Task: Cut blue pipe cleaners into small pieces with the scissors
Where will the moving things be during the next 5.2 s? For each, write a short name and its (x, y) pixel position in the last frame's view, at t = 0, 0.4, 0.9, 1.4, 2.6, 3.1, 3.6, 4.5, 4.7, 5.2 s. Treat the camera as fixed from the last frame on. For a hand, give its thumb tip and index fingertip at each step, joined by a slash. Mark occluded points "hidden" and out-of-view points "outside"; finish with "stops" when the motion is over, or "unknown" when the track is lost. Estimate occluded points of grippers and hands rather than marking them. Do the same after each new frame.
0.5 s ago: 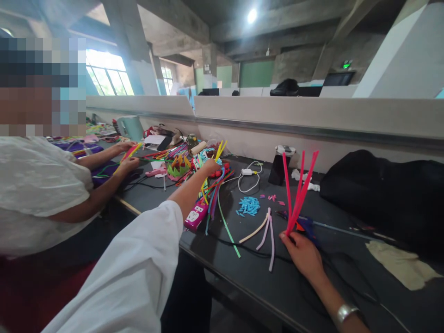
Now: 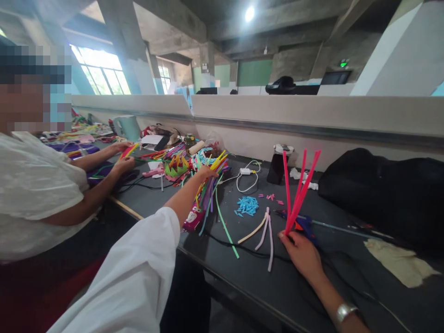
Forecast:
bunch of yellow pipe cleaners: (211, 169) (213, 171) (215, 173) (213, 172) (210, 160) (208, 161) (211, 154) (208, 138) (206, 136) (193, 114)

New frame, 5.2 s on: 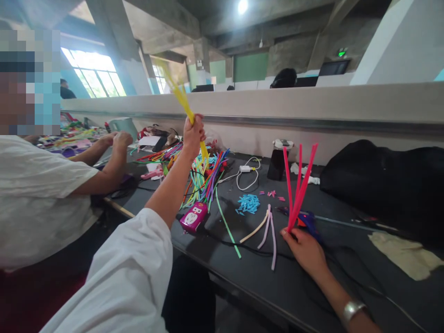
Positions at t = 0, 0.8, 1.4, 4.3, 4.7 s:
bunch of yellow pipe cleaners: (189, 113) (217, 156) (220, 152) hidden (210, 169)
left hand: (200, 116)/(202, 119) (226, 158)/(227, 161) (229, 156)/(225, 156) unknown

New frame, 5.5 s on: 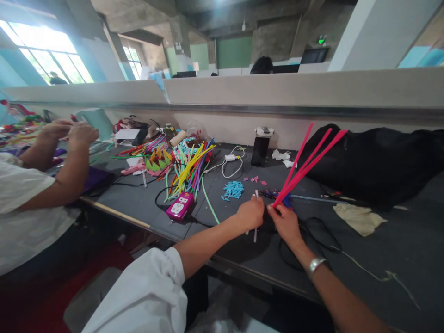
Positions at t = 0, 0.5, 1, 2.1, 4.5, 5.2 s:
bunch of hot pink pipe cleaners: (299, 171) (317, 179) (333, 175) (354, 173) (281, 173) (281, 173)
bunch of pale pink pipe cleaners: (254, 216) (267, 224) (258, 230) (259, 227) (213, 186) (216, 189)
left hand: (259, 214)/(260, 206) (276, 225)/(277, 218) (261, 233)/(269, 221) (258, 236)/(265, 218) (196, 165)/(194, 160) (218, 182)/(215, 176)
right hand: (269, 207)/(269, 214) (281, 210)/(281, 218) (290, 221)/(289, 226) (294, 221)/(292, 224) (262, 211)/(261, 216) (262, 212)/(261, 217)

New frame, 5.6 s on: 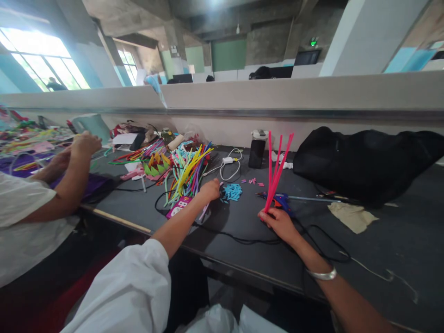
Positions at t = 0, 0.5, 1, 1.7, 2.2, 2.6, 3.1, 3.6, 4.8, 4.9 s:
bunch of hot pink pipe cleaners: (275, 174) (273, 175) (276, 170) (263, 176) (269, 183) (271, 181) (279, 175) (276, 176) stops
left hand: (215, 191)/(217, 185) (221, 191)/(220, 186) (273, 207)/(274, 205) (267, 207)/(263, 208) (267, 209)/(263, 211) (268, 208)/(260, 211) (268, 207)/(267, 207) (269, 207)/(265, 203) (191, 187)/(187, 188) (190, 190)/(186, 191)

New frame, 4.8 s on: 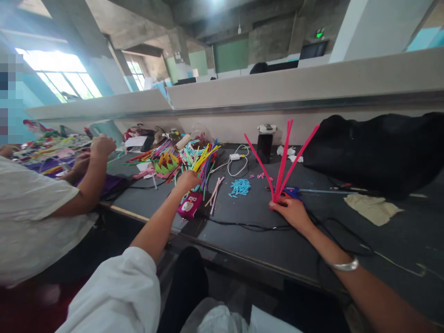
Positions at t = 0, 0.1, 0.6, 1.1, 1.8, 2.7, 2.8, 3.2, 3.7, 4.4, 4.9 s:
single hot pink pipe cleaner: hidden hidden (187, 221) (263, 166) hidden hidden hidden hidden hidden hidden hidden
left hand: (199, 182)/(196, 184) (198, 185)/(194, 187) (176, 245)/(168, 254) (275, 197)/(271, 198) (274, 204)/(272, 203) (274, 201)/(274, 202) (275, 200)/(275, 202) (278, 203)/(275, 203) (203, 176)/(203, 177) (195, 169)/(193, 171) (201, 178)/(199, 181)

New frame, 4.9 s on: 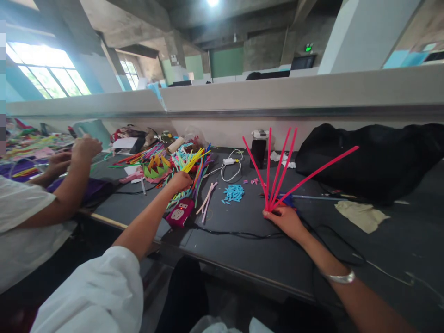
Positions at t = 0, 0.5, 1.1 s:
left hand: (194, 183)/(191, 186) (199, 191)/(193, 188) (189, 192)/(191, 186)

